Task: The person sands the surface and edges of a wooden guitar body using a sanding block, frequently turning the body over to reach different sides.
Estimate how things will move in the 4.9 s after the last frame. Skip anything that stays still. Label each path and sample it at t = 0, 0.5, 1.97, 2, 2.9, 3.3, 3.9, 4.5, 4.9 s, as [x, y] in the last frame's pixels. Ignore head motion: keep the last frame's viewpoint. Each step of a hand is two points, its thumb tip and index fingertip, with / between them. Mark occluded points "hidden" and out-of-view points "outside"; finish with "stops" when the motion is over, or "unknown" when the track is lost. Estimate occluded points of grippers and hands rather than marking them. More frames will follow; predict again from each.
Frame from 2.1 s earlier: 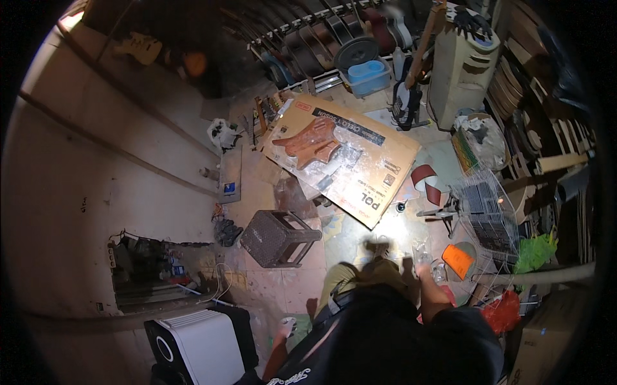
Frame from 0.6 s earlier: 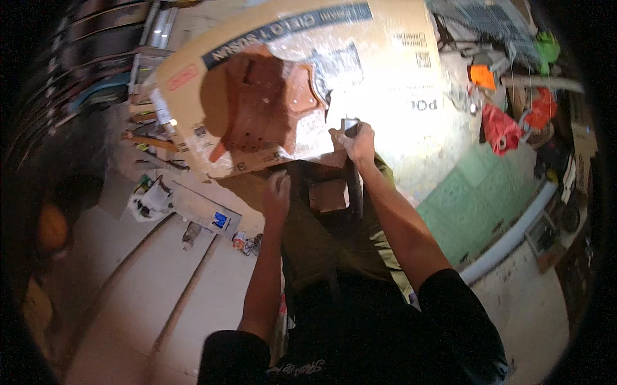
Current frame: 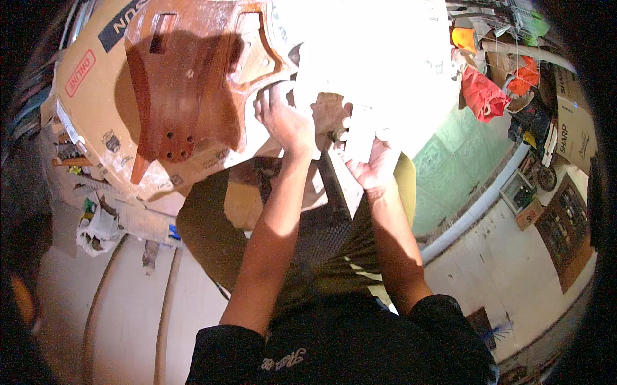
wooden guitar body: [198, 77] [198, 77] [198, 77] [198, 77] [198, 77] [189, 72] [188, 264] [284, 186] [300, 77]
gray sanding block: [361, 133] [354, 162] [341, 199] [343, 200] [332, 174] [339, 168] [344, 162] [349, 164] [339, 167]
left hand: [301, 87]/[285, 80] [287, 145]/[274, 139] [324, 218]/[323, 204] [327, 219]/[324, 205] [154, 141]/[149, 149] [148, 149]/[131, 146] [129, 236]/[98, 235] [382, 294]/[401, 337] [470, 265]/[500, 279]
right hand: [383, 125]/[355, 108] [369, 166]/[360, 136] [339, 210]/[355, 183] [339, 210]/[354, 183] [325, 181]/[330, 151] [336, 169]/[344, 143] [343, 165]/[349, 140] [348, 169]/[353, 145] [342, 172]/[342, 149]

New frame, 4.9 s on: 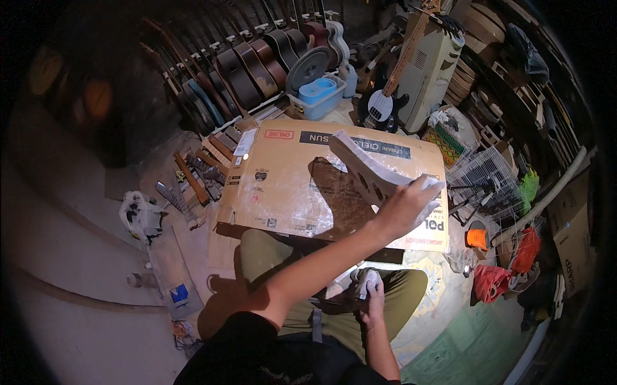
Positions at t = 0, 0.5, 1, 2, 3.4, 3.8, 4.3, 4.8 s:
wooden guitar body: [374, 178] [391, 179] [391, 183] [396, 240] [355, 214] [349, 207] [350, 210] [342, 209]
gray sanding block: [366, 283] [371, 285] [367, 288] [431, 265] [386, 238] [378, 217] [429, 200] [410, 188]
left hand: [435, 205]/[440, 184] [442, 220]/[437, 207] [430, 235]/[427, 223] [369, 308]/[365, 300] [289, 231]/[291, 243] [313, 231]/[300, 212] [355, 217]/[351, 199] [390, 203]/[387, 186]
right hand: [369, 282]/[372, 272] [374, 283]/[377, 273] [372, 283]/[373, 274] [426, 277]/[436, 238] [387, 245]/[397, 204] [377, 225]/[385, 181] [425, 202]/[430, 192] [403, 201]/[416, 186]

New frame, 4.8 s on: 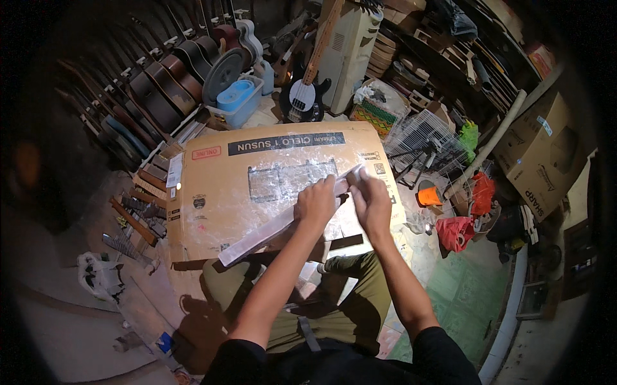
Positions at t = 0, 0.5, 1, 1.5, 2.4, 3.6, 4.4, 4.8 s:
gray sanding block: [358, 179] [352, 164] [343, 159] [345, 159] [339, 179] [353, 162] [347, 166] [366, 163]
left hand: [340, 198]/[333, 182] [322, 185]/[323, 182] [319, 179]/[320, 178] [319, 178]/[320, 175] [317, 184]/[318, 179] [321, 188]/[324, 182] stops
right hand: [353, 193]/[363, 175] [349, 182]/[354, 162] [341, 173]/[348, 155] [340, 177]/[345, 157] [339, 186]/[345, 168] [350, 170]/[358, 158] [346, 176]/[355, 162] [353, 173]/[359, 162]

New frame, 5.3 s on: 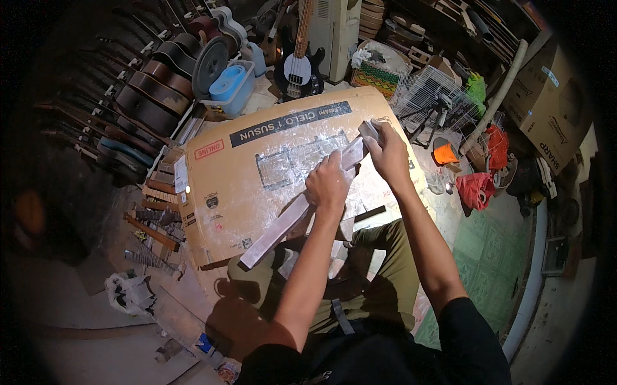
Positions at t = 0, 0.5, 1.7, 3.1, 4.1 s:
gray sanding block: [369, 133] [369, 130] [370, 132] [364, 137] [390, 202]
left hand: [334, 164]/[335, 158] [330, 163]/[331, 159] [329, 167]/[331, 159] [330, 167]/[332, 162] [329, 164]/[344, 144]
right hand: [362, 146]/[368, 130] [360, 143]/[367, 128] [362, 144]/[369, 129] [360, 152]/[365, 137] [390, 202]/[389, 193]

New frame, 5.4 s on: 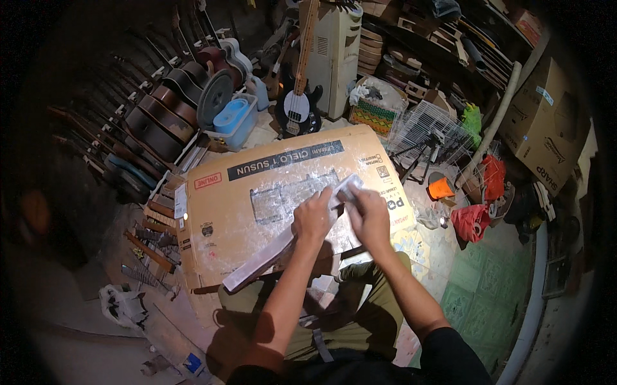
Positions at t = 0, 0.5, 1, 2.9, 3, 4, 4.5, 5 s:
gray sanding block: [348, 193] [350, 195] [354, 191] [352, 190] [366, 186] [351, 191] [356, 189] [365, 182]

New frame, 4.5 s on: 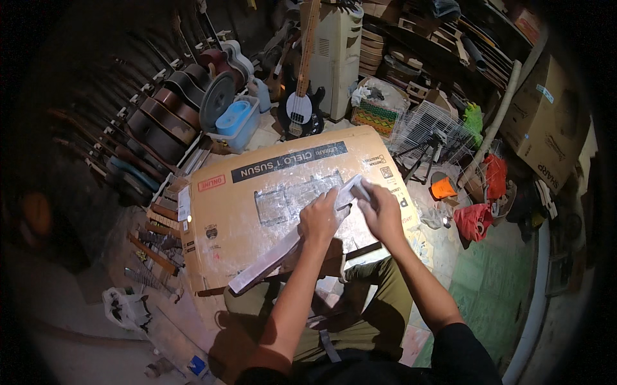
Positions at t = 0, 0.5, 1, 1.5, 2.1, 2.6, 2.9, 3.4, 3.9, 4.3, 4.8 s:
wooden guitar body: [298, 235] [301, 231] [303, 231] [301, 234] [303, 231] [288, 227] [294, 218] [297, 225] [301, 232] stops
gray sanding block: [362, 191] [371, 184] [373, 180] [360, 187] [371, 178] [361, 200] [366, 253] [369, 246] [388, 215] [382, 221] [378, 224]
left hand: [344, 204]/[335, 188] [340, 205]/[335, 191] [336, 204]/[338, 189] [334, 204]/[335, 197] [342, 203]/[337, 197] [326, 202]/[320, 183] [339, 186]/[336, 172] [335, 195]/[328, 176] [345, 219]/[341, 204] [342, 219]/[350, 208] [344, 224]/[346, 211]
right hand: [361, 202]/[365, 182] [366, 195]/[371, 178] [367, 182]/[374, 169] [359, 198]/[363, 177] [369, 180]/[374, 166] [356, 202]/[358, 198] [362, 253]/[363, 245] [366, 247]/[367, 237] [385, 218]/[393, 202] [380, 222]/[388, 207] [373, 233]/[381, 214]

